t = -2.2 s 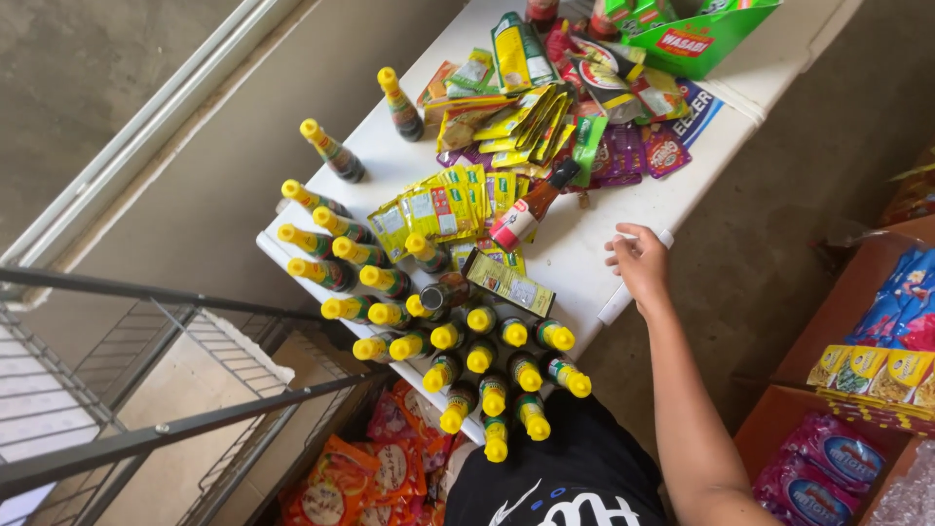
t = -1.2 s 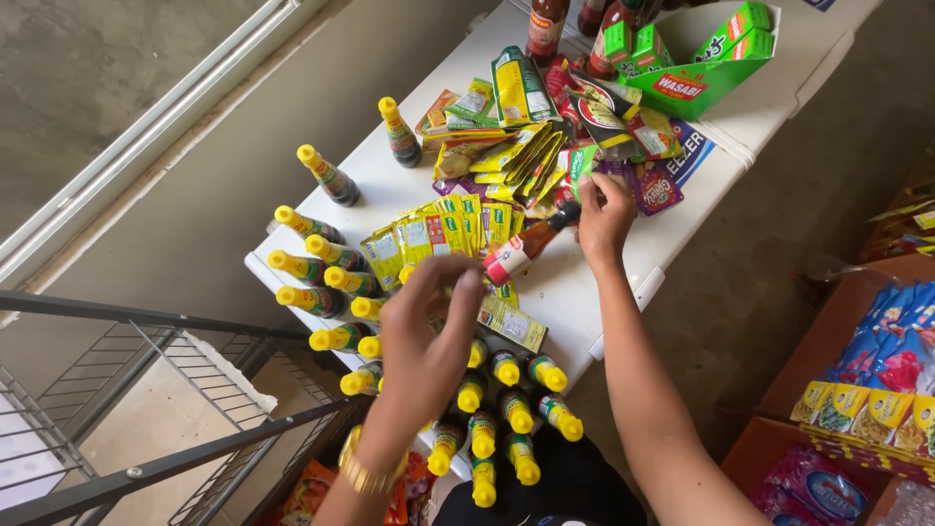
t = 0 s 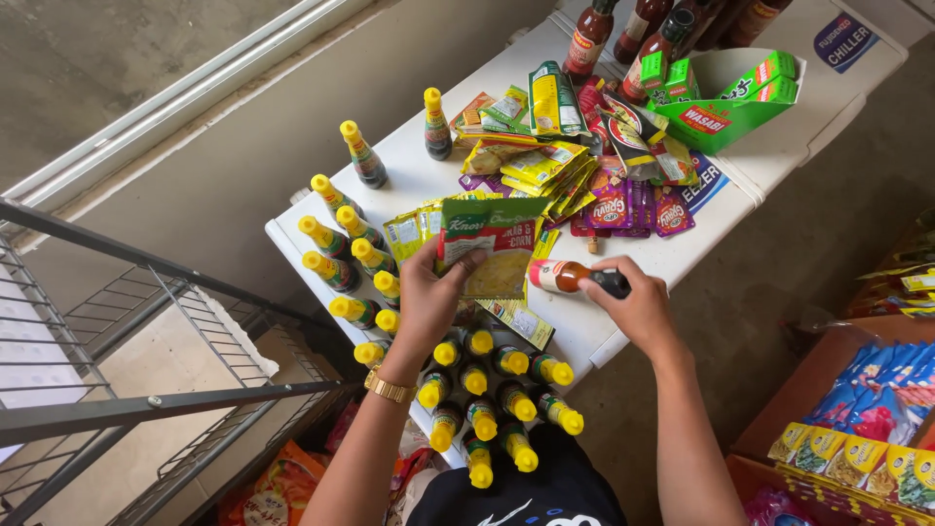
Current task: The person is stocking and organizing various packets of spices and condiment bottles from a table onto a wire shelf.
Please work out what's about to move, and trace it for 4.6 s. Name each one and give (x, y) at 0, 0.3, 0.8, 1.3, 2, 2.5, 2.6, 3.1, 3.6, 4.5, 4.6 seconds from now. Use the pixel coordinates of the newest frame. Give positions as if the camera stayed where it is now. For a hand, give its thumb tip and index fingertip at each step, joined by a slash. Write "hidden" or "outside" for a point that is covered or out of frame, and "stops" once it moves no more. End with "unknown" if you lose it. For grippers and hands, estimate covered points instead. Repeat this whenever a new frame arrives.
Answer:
green Knorr soup packet: (491, 248) (475, 252) (428, 258) (273, 408) outside outside outside outside outside outside outside
red sauce bottle with black cap: (573, 278) (570, 269) (539, 273) stops
left hand: (484, 257)/(478, 240) (466, 262)/(462, 246) (419, 273)/(414, 251) (208, 476)/(208, 442) outside outside outside outside outside outside outside
right hand: (581, 286)/(596, 271) (556, 265)/(578, 253) (571, 293)/(583, 253) (302, 415)/(299, 392) outside outside outside outside outside outside outside

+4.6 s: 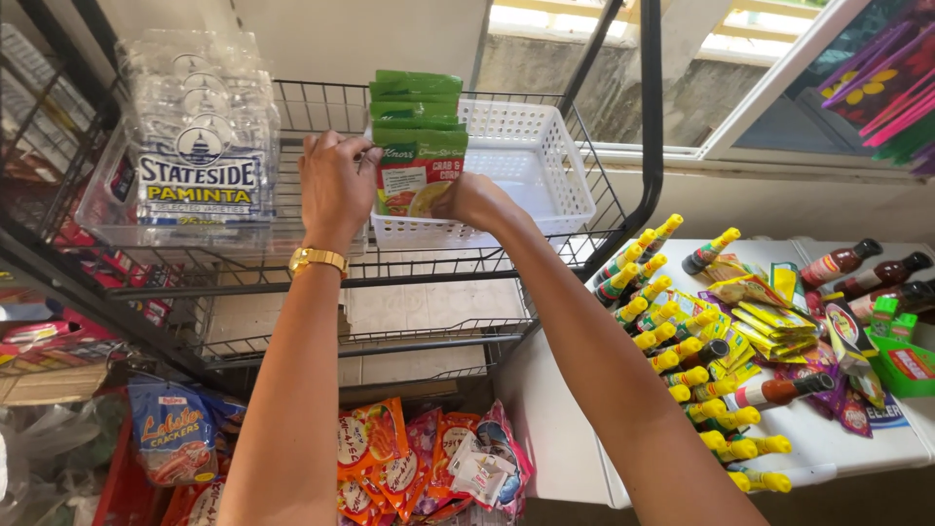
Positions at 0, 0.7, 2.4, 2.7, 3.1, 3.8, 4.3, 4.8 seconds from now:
green Knorr soup packet: (418, 174) (420, 174) hidden hidden hidden hidden hidden (382, 157)
green Knorr soup packet: (856, 271) (856, 271) (856, 271) (856, 271) (856, 271) (824, 296) (915, 290) (876, 300)
right hand: (429, 215)/(436, 198) (433, 213)/(448, 201) (890, 483)/(883, 469) (918, 394)/(907, 384) (832, 302)/(827, 297) (784, 312)/(791, 306) (856, 307)/(852, 297) (802, 313)/(794, 297)

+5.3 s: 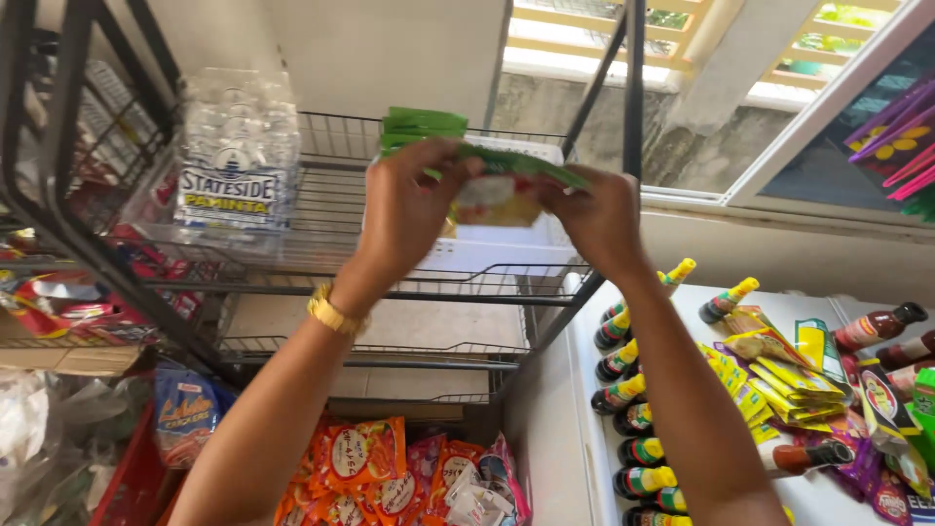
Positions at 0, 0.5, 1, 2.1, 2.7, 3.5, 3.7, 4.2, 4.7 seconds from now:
green Knorr soup packet: (504, 187) (409, 181) (416, 189) (395, 163) stops
green Knorr soup packet: hidden hidden hidden hidden hidden (793, 338) (816, 345) (900, 334) (780, 252)
left hand: (478, 172)/(473, 155) (376, 160)/(377, 149) (380, 156)/(374, 154) unknown
right hand: (538, 194)/(542, 181) (438, 183)/(451, 189) (443, 195)/(452, 199) (502, 216)/(505, 198) (920, 311)/(919, 305) (809, 354)/(807, 347) (822, 354)/(822, 350) (923, 339)/(920, 332) (822, 250)/(818, 241)

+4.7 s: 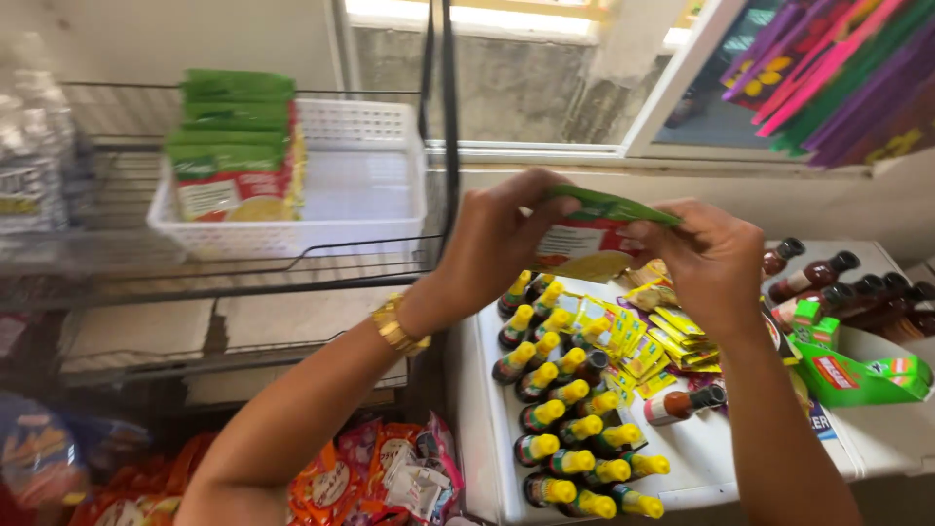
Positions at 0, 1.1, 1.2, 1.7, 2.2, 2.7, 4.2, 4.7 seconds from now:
green Knorr soup packet: (596, 234) (291, 193) (290, 191) (297, 187) (292, 185) (299, 188) (226, 205) (226, 205)
left hand: (569, 204)/(568, 195) (191, 178)/(190, 177) (187, 179)/(184, 177) (210, 194)/(187, 174) (215, 195)/(180, 161) (191, 170)/(179, 173) unknown
right hand: (640, 227)/(638, 217) (256, 188)/(264, 181) (258, 188)/(267, 180) (263, 189)/(266, 180) (257, 198)/(260, 160) (268, 196)/(272, 161) (297, 229)/(291, 197) (839, 355)/(844, 341)

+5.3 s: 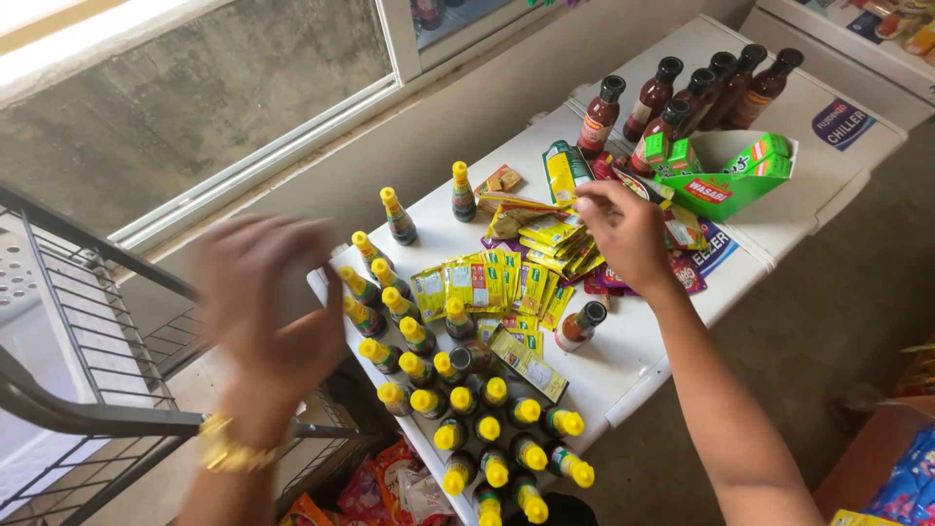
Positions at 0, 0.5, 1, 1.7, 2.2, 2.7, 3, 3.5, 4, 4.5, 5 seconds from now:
UFC mushroom soup packet: (519, 203) (505, 197) (524, 204) (345, 325) outside outside outside outside outside outside outside
left hand: (324, 252)/(319, 233) (471, 206)/(471, 213) (515, 216)/(516, 201) (292, 430)/(310, 395) outside outside outside outside outside outside (193, 389)/(182, 373)
right hand: (585, 198)/(583, 188) (536, 217)/(531, 210) (546, 182)/(538, 175) (368, 282)/(358, 266) outside outside outside outside outside outside (202, 395)/(112, 382)

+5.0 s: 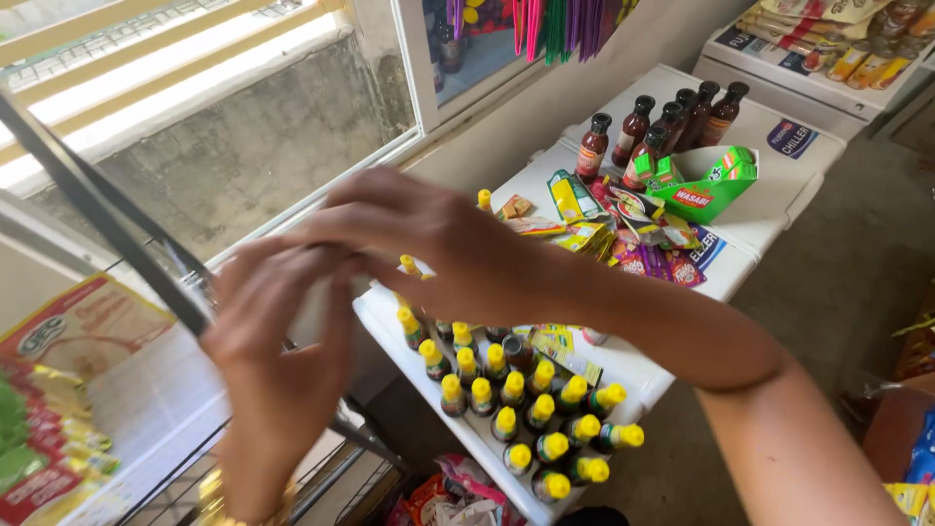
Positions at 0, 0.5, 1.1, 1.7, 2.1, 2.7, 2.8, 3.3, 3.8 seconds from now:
UFC mushroom soup packet: (535, 226) (527, 247) (534, 248) (546, 253) (497, 235) (378, 338) (357, 348) (186, 246) (203, 266)
left hand: (343, 270)/(343, 247) (534, 238)/(537, 230) (524, 223)/(523, 222) (518, 230)/(510, 238) (518, 329)/(454, 272) (294, 502)/(251, 458) (247, 525)/(212, 483) outside (18, 334)/(16, 337)
right hand: (354, 271)/(311, 232) (559, 234)/(555, 223) (566, 212)/(562, 204) (575, 204)/(574, 201) (504, 258)/(512, 233) (305, 448)/(282, 402) (264, 461)/(252, 429) (80, 298)/(94, 281) (139, 293)/(161, 262)

